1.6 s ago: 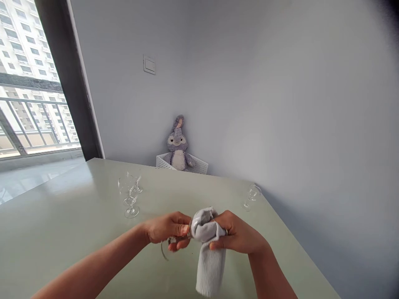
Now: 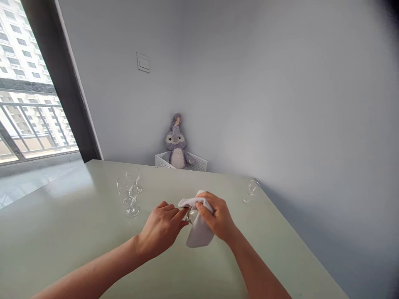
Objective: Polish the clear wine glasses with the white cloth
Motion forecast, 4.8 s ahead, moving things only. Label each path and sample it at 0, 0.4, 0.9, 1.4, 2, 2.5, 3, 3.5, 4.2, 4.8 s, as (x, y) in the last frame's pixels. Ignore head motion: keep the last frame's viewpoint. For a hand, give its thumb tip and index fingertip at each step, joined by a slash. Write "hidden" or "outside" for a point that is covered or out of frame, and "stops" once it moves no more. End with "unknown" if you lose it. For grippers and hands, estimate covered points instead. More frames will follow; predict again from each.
white cloth: (199, 221) (194, 215) (186, 223) (189, 198) (185, 233) (195, 211) (180, 250) (185, 249) stops
clear wine glass: (190, 214) (192, 193) (197, 190) (172, 193) (172, 199) (172, 204) (166, 198) (210, 205) (238, 188) (234, 191)
left hand: (185, 220)/(189, 212) (185, 205)/(189, 192) (184, 196)/(187, 184) (181, 193)/(174, 187) (184, 209)/(181, 187) (180, 202)/(171, 197) (181, 204)/(166, 189) (195, 225)/(191, 205) (190, 220)/(192, 217) (177, 211)/(180, 211)
right hand: (199, 205)/(192, 206) (209, 195)/(195, 200) (193, 202)/(190, 213) (192, 207)/(189, 208) (187, 222)/(184, 218) (202, 215)/(198, 208) (186, 231)/(192, 240) (207, 208)/(205, 209) (231, 194)/(232, 193) (198, 212)/(199, 222)

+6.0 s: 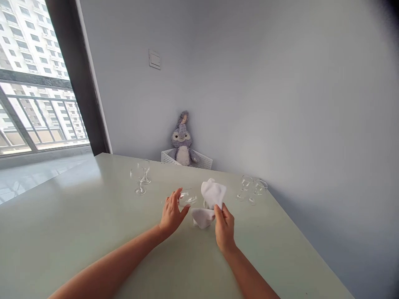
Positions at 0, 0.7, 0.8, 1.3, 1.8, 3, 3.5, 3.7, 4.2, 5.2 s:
white cloth: (209, 201) (198, 218) (197, 221) (199, 229) (200, 223) (213, 198) (203, 213) (204, 206) (193, 214) (198, 211)
clear wine glass: (185, 201) (188, 214) (190, 214) (186, 228) (191, 223) (187, 198) (200, 220) (199, 208) (203, 204) (182, 200)
left hand: (186, 204)/(182, 190) (190, 218)/(197, 207) (190, 216)/(197, 207) (191, 216)/(194, 229) (193, 222)/(192, 223) (183, 204)/(183, 205) (195, 224)/(196, 216) (192, 215)/(194, 203) (194, 216)/(195, 201) (184, 197)/(186, 197)
right hand: (215, 207)/(213, 213) (193, 224)/(191, 228) (198, 217)/(194, 223) (201, 230)/(198, 231) (199, 237)/(195, 233) (205, 217)/(199, 205) (206, 207)/(201, 210) (213, 201)/(204, 202) (199, 211)/(192, 208) (198, 216)/(193, 207)

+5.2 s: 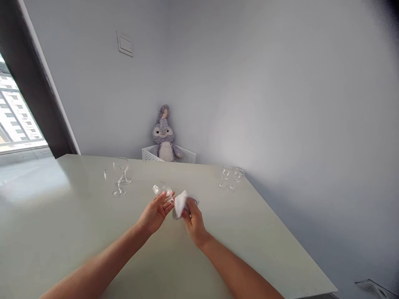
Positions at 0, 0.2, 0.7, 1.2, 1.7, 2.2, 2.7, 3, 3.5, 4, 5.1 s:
white cloth: (183, 204) (179, 216) (177, 246) (177, 246) (177, 246) (177, 246) (169, 243) (168, 211) (164, 216) (179, 217) (195, 221)
clear wine glass: (164, 195) (160, 195) (177, 192) (237, 189) (236, 183) stops
clear wine glass: (113, 182) (113, 182) (113, 182) (113, 182) (113, 182) (113, 182) (117, 179) (147, 184) (161, 194) (174, 203) (181, 213)
left hand: (167, 193)/(169, 193) (165, 191)/(160, 184) (183, 192)/(172, 178) (158, 200)/(153, 189) (149, 202)/(145, 193) (120, 191)/(107, 193) (129, 181)/(116, 179) (152, 188)/(141, 178) (166, 198)/(158, 183) (176, 206)/(179, 194) (177, 222)/(175, 223)
right hand: (182, 209)/(177, 202) (180, 206)/(176, 208) (185, 202)/(184, 197) (232, 197)/(232, 203) (234, 190)/(233, 194) (226, 197)/(229, 201) (162, 223)/(168, 229) (182, 193)/(181, 201) (167, 199)/(165, 193) (181, 201)/(179, 204) (201, 218)/(195, 219)

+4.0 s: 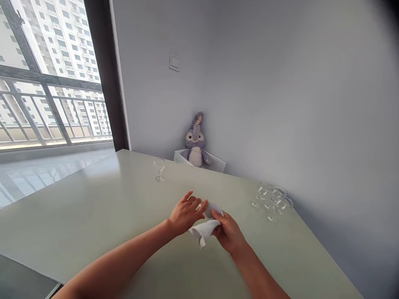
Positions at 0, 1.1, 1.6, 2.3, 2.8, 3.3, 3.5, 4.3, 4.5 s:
white cloth: (206, 227) (223, 236) (219, 209) (213, 210) (224, 206) (197, 227) (196, 231) stops
clear wine glass: (203, 211) (212, 225) (212, 224) (221, 200) (202, 203) (201, 189) (211, 194) (265, 203) (266, 203)
left hand: (204, 214)/(208, 203) (206, 232)/(202, 231) (213, 233)/(204, 229) (212, 211)/(213, 195) (205, 199)/(203, 198) (199, 188)/(190, 180) (214, 198)/(204, 182) (189, 204)/(186, 195) (189, 204)/(186, 195)
right hand: (211, 210)/(207, 213) (232, 236)/(225, 234) (217, 227)/(209, 222) (217, 207)/(211, 206) (227, 213)/(221, 212) (209, 227)/(207, 217) (218, 217)/(217, 207) (259, 211)/(256, 210) (260, 210)/(258, 210)

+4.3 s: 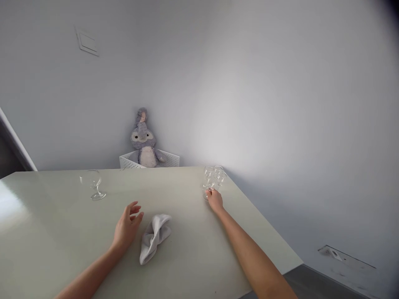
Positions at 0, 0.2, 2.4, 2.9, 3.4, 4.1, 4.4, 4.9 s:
white cloth: (155, 237) (155, 237) (167, 233) (182, 221) (187, 222) (164, 228) (168, 225) (184, 256)
clear wine glass: (94, 184) (94, 184) (94, 184) (126, 192) (157, 200) (157, 215) (162, 214) (169, 242)
left hand: (141, 212)/(137, 204) (141, 212)/(137, 204) (95, 192)/(78, 192) unknown
right hand: (208, 191)/(207, 192) (209, 190)/(208, 190) (172, 219)/(172, 218) (188, 203)/(190, 203) (194, 201)/(193, 202) (159, 227)/(155, 216) (168, 216)/(167, 218) (186, 257)/(186, 257)

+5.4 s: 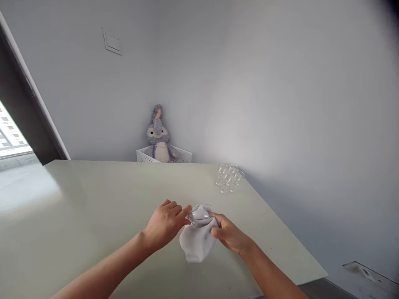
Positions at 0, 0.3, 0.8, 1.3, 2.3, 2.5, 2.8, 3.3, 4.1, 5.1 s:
white cloth: (198, 237) (198, 248) (204, 235) (211, 202) (175, 215) (181, 221) (179, 218) (183, 197) (168, 229) (159, 246)
clear wine glass: (192, 217) (193, 232) (194, 219) (179, 208) (176, 197) (180, 195) (170, 195) (167, 198) (150, 179) (236, 190)
left hand: (188, 220)/(191, 210) (194, 234)/(186, 248) (189, 221)/(193, 215) (176, 215)/(177, 216) (171, 206)/(171, 192) (180, 207)/(180, 193) (175, 192)/(175, 186) (168, 189)/(166, 193) (161, 183)/(145, 171) (159, 220)/(161, 204)
right hand: (214, 231)/(199, 225) (207, 248)/(203, 244) (205, 236)/(201, 233) (213, 199)/(208, 195) (181, 202)/(174, 200) (186, 199)/(178, 201) (183, 200)/(178, 207) (183, 208)/(177, 198) (180, 207)/(181, 211) (233, 195)/(232, 199)

